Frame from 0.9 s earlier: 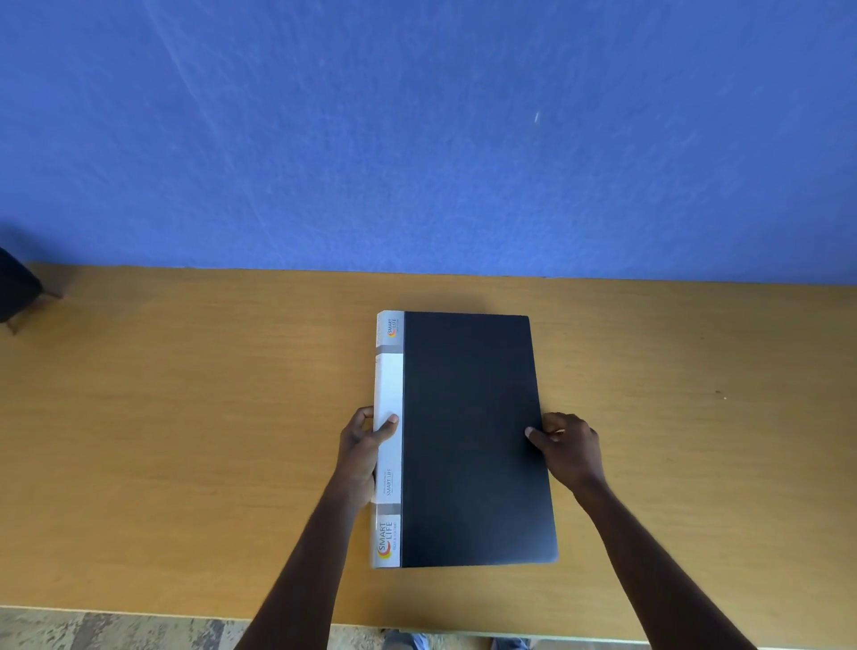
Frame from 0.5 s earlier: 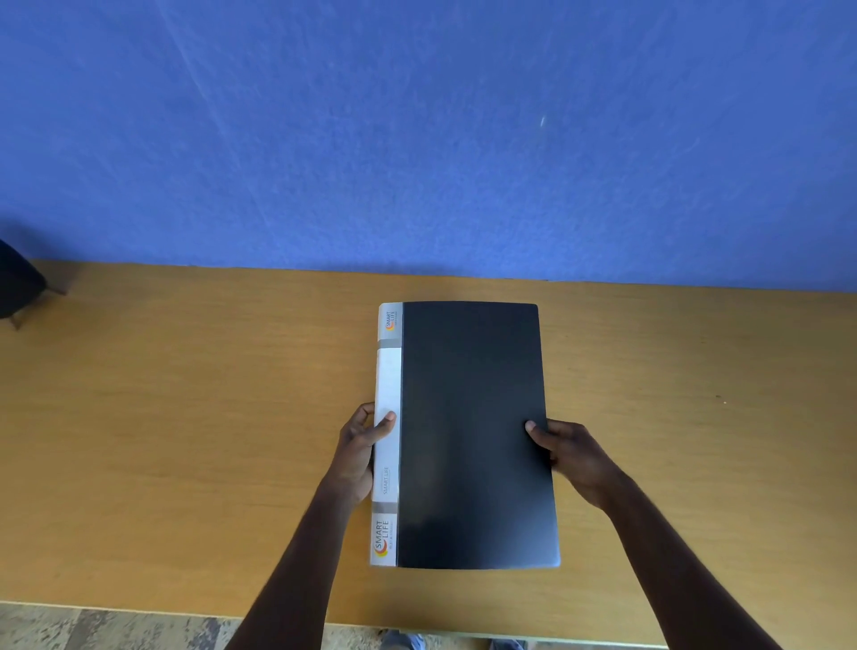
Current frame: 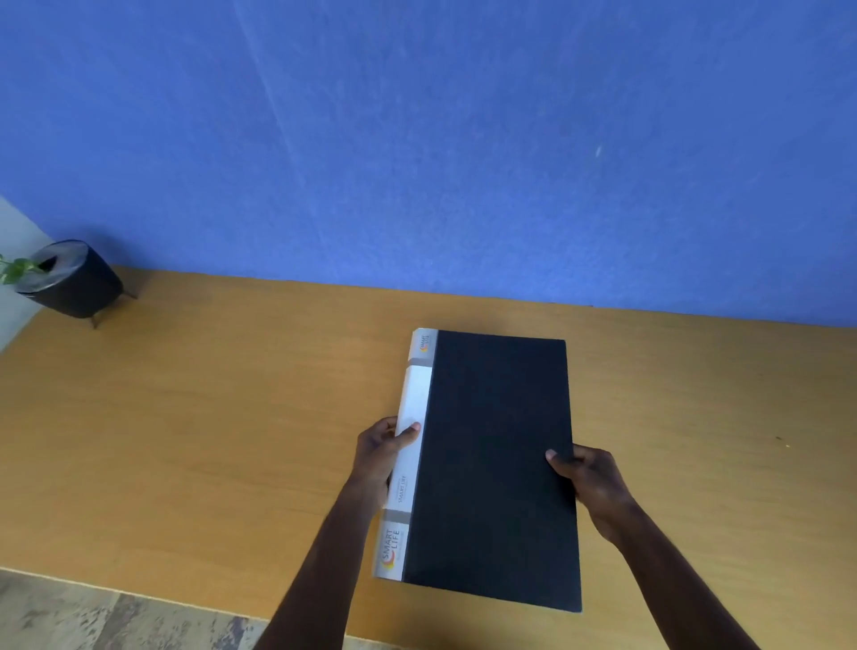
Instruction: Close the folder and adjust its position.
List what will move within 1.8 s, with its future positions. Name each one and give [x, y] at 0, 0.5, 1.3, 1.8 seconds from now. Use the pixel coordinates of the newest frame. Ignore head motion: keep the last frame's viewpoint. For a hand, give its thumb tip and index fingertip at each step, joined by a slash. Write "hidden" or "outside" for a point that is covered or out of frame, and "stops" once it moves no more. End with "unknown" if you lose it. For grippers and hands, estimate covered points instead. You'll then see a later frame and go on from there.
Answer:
black folder with white spine label: [483, 462] [373, 429] [300, 389] [301, 390]
left hand: [417, 426]/[412, 424] [311, 396]/[299, 388] [234, 363]/[232, 361] [238, 367]/[231, 366]
right hand: [545, 451]/[536, 447] [436, 414]/[429, 407] [355, 382]/[351, 388] [352, 377]/[358, 373]

